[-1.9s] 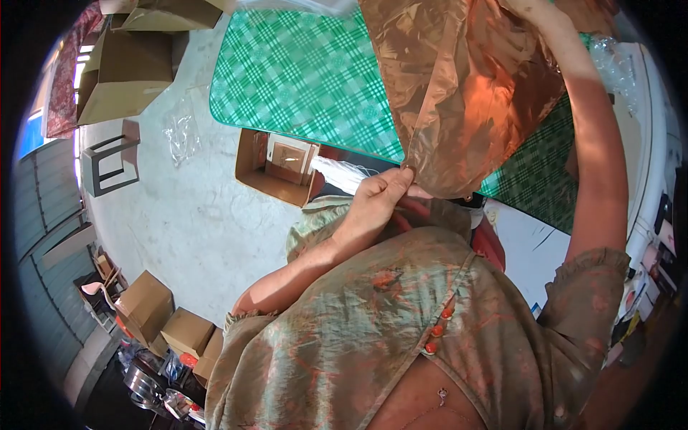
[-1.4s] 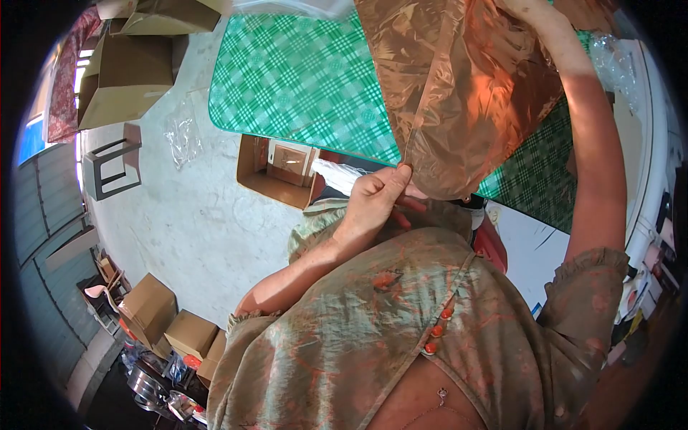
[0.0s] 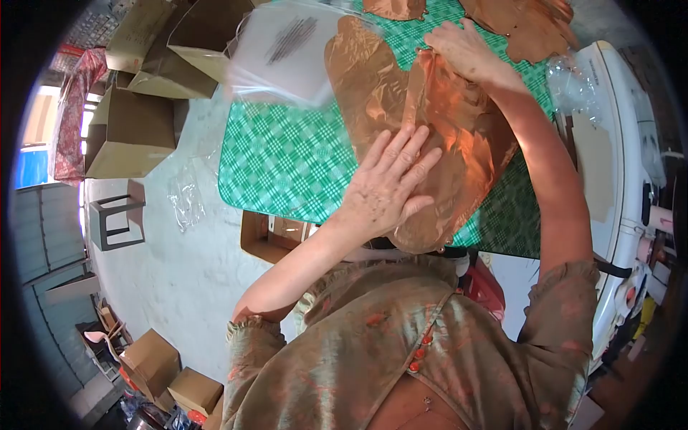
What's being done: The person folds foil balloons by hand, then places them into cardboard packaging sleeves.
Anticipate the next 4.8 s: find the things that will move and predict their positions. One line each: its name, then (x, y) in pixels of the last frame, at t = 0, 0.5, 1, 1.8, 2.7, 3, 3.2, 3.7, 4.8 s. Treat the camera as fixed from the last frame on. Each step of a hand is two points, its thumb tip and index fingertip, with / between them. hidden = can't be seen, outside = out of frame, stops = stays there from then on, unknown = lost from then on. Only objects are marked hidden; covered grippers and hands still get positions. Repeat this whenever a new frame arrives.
copper foil balloon with rounded end: (457, 148) (453, 147) (450, 150) (437, 140) stops
copper foil balloon with scalloped edge: (534, 35) (534, 35) (534, 35) (534, 35) (536, 40) (536, 37) (537, 37) (536, 32) (551, 38)
right hand: (437, 46)/(431, 44) (434, 48)/(430, 45) (433, 97)/(436, 62) (518, 54)/(518, 52) (535, 48)/(534, 46) (540, 45)/(539, 45) (550, 44)/(547, 43) (554, 41)/(556, 38) (574, 22)/(573, 22)

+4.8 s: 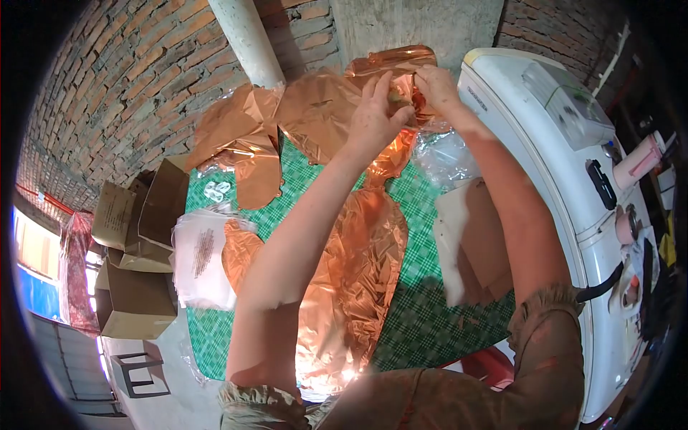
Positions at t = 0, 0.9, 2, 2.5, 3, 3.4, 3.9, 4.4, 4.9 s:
copper foil balloon with scalloped edge: (402, 116) (443, 6) (260, 417) (257, 399) (267, 372) (292, 378) (318, 331) (322, 325) (322, 324)
left hand: (410, 111)/(387, 76) (415, 161)/(403, 155) (239, 380)/(257, 367) (204, 364)/(210, 358) (257, 375)/(253, 357) (271, 400)/(275, 399) (310, 393)/(326, 409) (318, 386)/(337, 397) (318, 383)/(337, 397)
right hand: (413, 75)/(414, 75) outside (277, 397)/(234, 359) (279, 369)/(279, 351) (251, 366)/(246, 344) (314, 289)/(308, 274) (300, 207)/(305, 203) (297, 212)/(303, 206) (297, 217)/(302, 214)

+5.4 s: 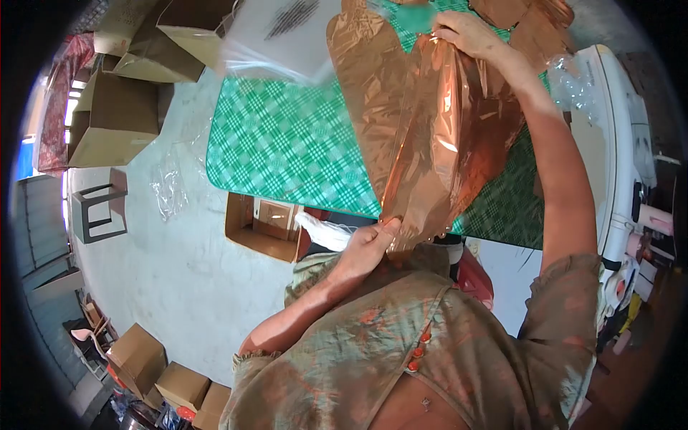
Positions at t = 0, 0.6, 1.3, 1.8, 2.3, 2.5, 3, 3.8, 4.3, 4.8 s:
left hand: (396, 217)/(399, 247) (394, 217)/(394, 247) (368, 232)/(367, 228) (420, 184)/(430, 132) (420, 186)/(430, 138) (420, 186)/(430, 139) (410, 163)/(421, 124) (391, 154)/(404, 124) (394, 158)/(407, 122) (394, 161)/(409, 126)
right hand: (435, 31)/(438, 27) (452, 38)/(451, 25) (454, 119)/(455, 86) (454, 131)/(456, 93) (439, 130)/(443, 94) (439, 127)/(442, 92) (443, 125)/(444, 90) unknown

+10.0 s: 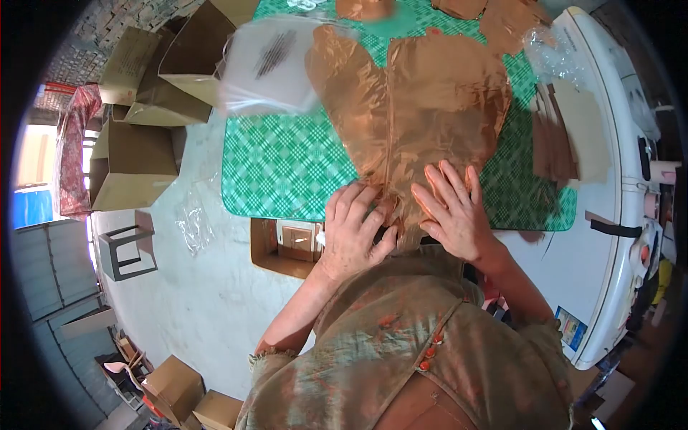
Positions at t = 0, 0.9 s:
left hand: (389, 225)/(389, 202) (434, 152)/(435, 112)
right hand: (425, 227)/(418, 188) (425, 146)/(422, 109)

